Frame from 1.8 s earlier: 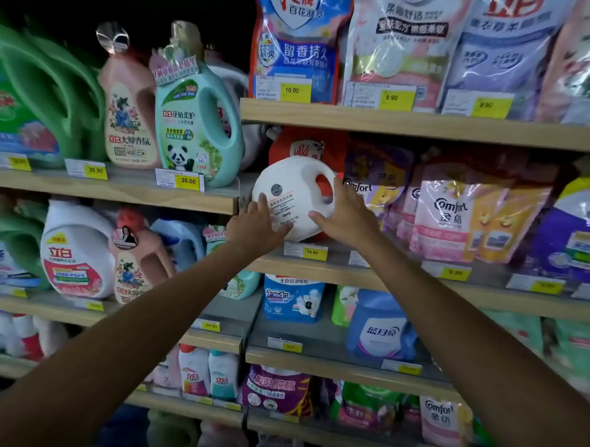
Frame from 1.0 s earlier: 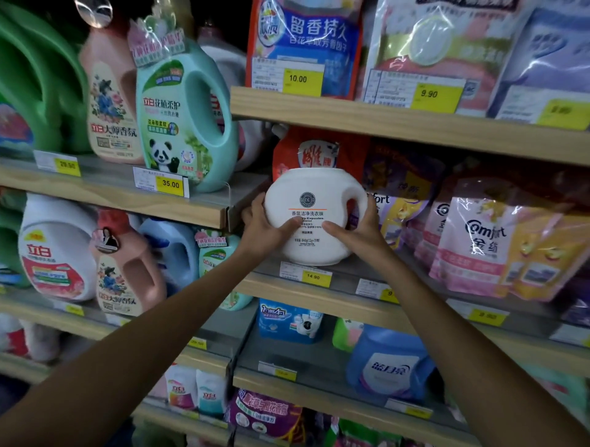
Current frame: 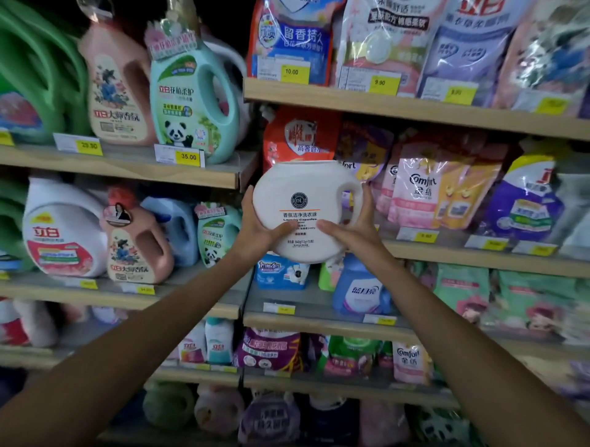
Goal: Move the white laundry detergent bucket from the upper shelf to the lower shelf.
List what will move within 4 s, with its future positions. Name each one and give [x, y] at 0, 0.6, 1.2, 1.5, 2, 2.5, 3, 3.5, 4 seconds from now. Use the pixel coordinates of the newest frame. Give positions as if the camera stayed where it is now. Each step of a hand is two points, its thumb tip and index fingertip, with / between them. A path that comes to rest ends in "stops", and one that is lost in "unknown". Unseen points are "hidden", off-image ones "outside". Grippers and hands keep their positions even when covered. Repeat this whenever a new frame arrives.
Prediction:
white laundry detergent bucket: [306, 210] [209, 336] outside outside outside outside outside outside outside
left hand: [297, 227]/[266, 189] [179, 372]/[139, 309] outside outside outside outside outside outside outside
right hand: [316, 222]/[355, 185] [222, 358]/[288, 283] outside outside outside outside outside outside outside

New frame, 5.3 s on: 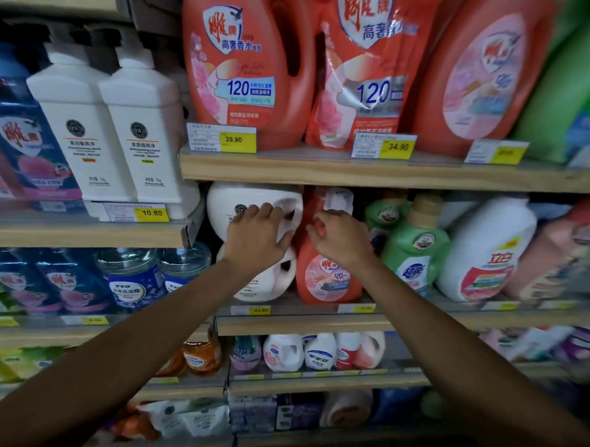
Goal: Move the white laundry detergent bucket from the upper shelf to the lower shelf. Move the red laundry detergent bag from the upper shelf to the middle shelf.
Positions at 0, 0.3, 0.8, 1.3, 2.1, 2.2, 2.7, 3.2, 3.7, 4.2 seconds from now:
red laundry detergent bag: [367, 66] [367, 66] [367, 66] [368, 41] [357, 53] [363, 49] outside outside outside outside
left hand: [288, 229]/[275, 217] [318, 207]/[302, 200] [375, 76]/[354, 32] [371, 110]/[334, 57] [360, 127]/[336, 89] [360, 125]/[340, 87] [397, 80]/[382, 25] outside/[578, 37] outside outside
right hand: [308, 222]/[316, 221] [347, 198]/[358, 203] [408, 76]/[422, 71] [377, 100]/[406, 85] [367, 129]/[385, 93] [372, 126]/[393, 94] [400, 90]/[431, 37] [580, 142]/outside outside outside

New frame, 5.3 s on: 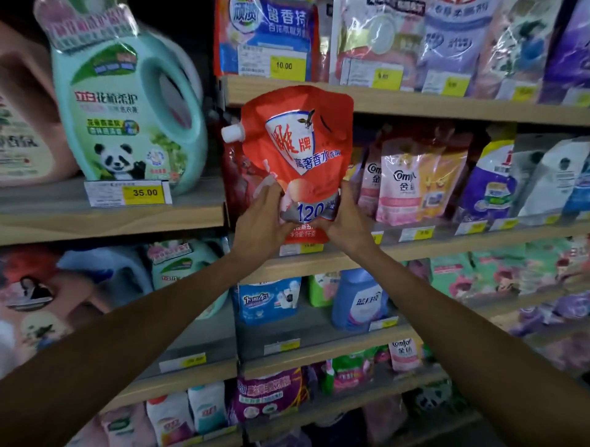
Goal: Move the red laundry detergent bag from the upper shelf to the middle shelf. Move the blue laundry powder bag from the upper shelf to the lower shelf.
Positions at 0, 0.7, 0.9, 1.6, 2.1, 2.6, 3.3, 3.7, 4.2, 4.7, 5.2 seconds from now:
red laundry detergent bag: [299, 161] [287, 178] [284, 177] [284, 185] stops
blue laundry powder bag: [581, 189] [581, 189] [581, 189] [581, 189] [581, 189] [581, 189] [581, 189] [581, 189] [581, 189] [581, 189] [586, 169]
left hand: [299, 222]/[279, 187] [303, 225]/[278, 191] [301, 228]/[273, 191] [313, 229]/[286, 203] [340, 252]/[320, 222] [438, 325]/[405, 289] outside/[581, 282] outside outside outside/[585, 177] [588, 197]/[564, 175]
right hand: [305, 221]/[329, 187] [305, 224]/[317, 193] [306, 226]/[320, 196] [326, 220]/[330, 209] [361, 243]/[363, 231] [453, 311]/[442, 284] outside outside outside outside outside

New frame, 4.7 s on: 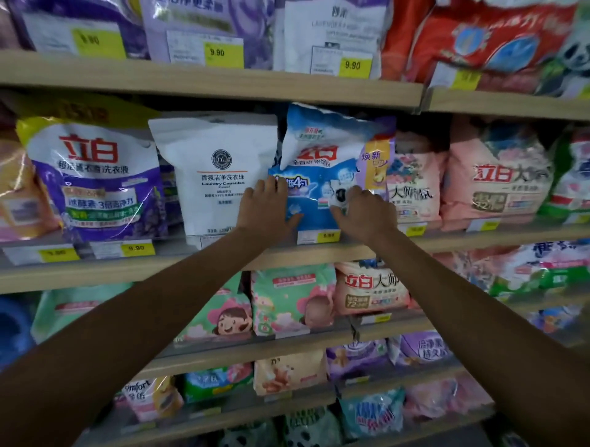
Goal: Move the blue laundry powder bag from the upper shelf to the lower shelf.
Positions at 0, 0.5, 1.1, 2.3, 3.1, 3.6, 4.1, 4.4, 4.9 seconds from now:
blue laundry powder bag: [319, 170] [318, 168] [319, 174] outside outside outside outside outside outside
left hand: [301, 211]/[280, 180] [304, 211]/[269, 176] [304, 216]/[273, 187] outside outside outside outside outside outside
right hand: [333, 204]/[354, 193] [317, 200]/[342, 188] [328, 208]/[347, 188] outside outside outside outside outside outside

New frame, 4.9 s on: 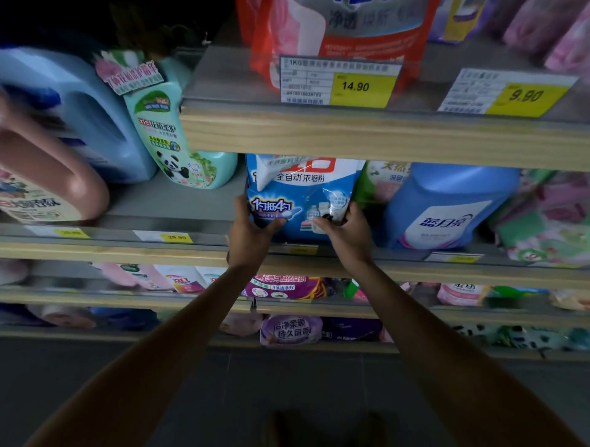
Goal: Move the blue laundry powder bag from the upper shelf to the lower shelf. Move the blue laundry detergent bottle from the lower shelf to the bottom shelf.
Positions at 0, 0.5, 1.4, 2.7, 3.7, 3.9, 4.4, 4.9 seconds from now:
blue laundry detergent bottle: [449, 206] [449, 206] [449, 206] [433, 203] [443, 206] [439, 207] [426, 238] [282, 384]
left hand: [284, 218]/[258, 198] [285, 222]/[257, 206] [415, 243]/[390, 190] [427, 225]/[389, 187] [444, 249]/[435, 220] [447, 251]/[416, 217] [419, 294]/[385, 256] [279, 439]/[219, 365]
right hand: [314, 216]/[332, 201] [317, 219]/[331, 204] [466, 237]/[472, 242] [449, 214]/[477, 175] [477, 234]/[512, 179] [474, 237]/[510, 178] [459, 278]/[491, 204] [309, 433]/[349, 324]

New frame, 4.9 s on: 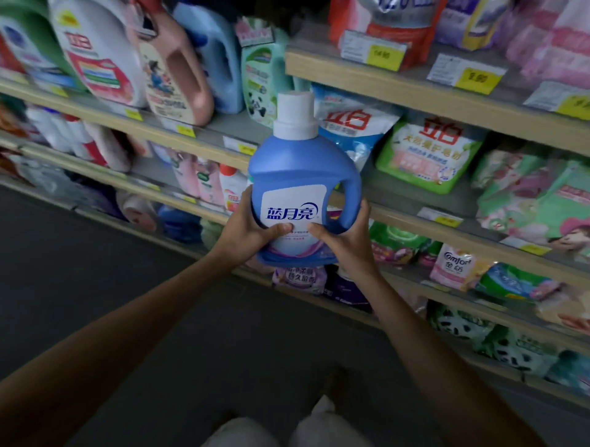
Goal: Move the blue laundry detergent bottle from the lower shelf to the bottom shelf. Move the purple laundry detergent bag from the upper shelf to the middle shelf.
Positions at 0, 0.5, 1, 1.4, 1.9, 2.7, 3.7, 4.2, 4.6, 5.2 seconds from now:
blue laundry detergent bottle: [301, 195] [128, 228] [89, 212] [98, 182] [123, 162] [144, 152] [145, 158] stops
left hand: [291, 226]/[269, 189] [108, 254]/[95, 221] [76, 221]/[70, 209] [87, 188]/[85, 181] [114, 166]/[114, 155] [130, 159]/[130, 141] [119, 179]/[121, 166] [66, 174]/[71, 159] outside outside
right hand: [307, 224]/[344, 198] [146, 251]/[189, 216] [98, 224]/[135, 208] [101, 188]/[134, 182] [128, 174]/[147, 167] [146, 165]/[173, 157] [132, 178]/[148, 179] [83, 173]/[102, 171] outside outside

